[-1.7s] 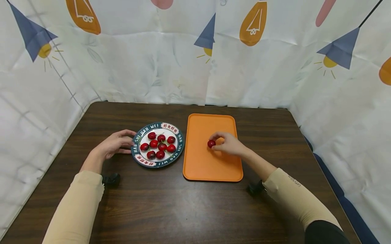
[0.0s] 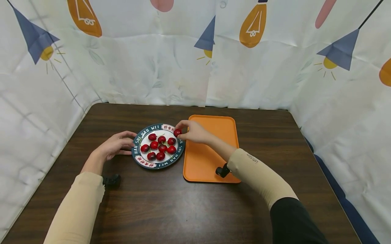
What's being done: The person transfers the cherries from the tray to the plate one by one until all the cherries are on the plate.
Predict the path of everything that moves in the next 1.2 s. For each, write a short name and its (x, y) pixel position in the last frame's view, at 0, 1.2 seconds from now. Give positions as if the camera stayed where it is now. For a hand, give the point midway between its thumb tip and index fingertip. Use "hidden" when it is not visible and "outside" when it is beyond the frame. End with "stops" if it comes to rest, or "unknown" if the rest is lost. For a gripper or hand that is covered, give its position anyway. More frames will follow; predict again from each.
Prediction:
red cherry: (177, 132) (168, 135)
right hand: (170, 134) (161, 134)

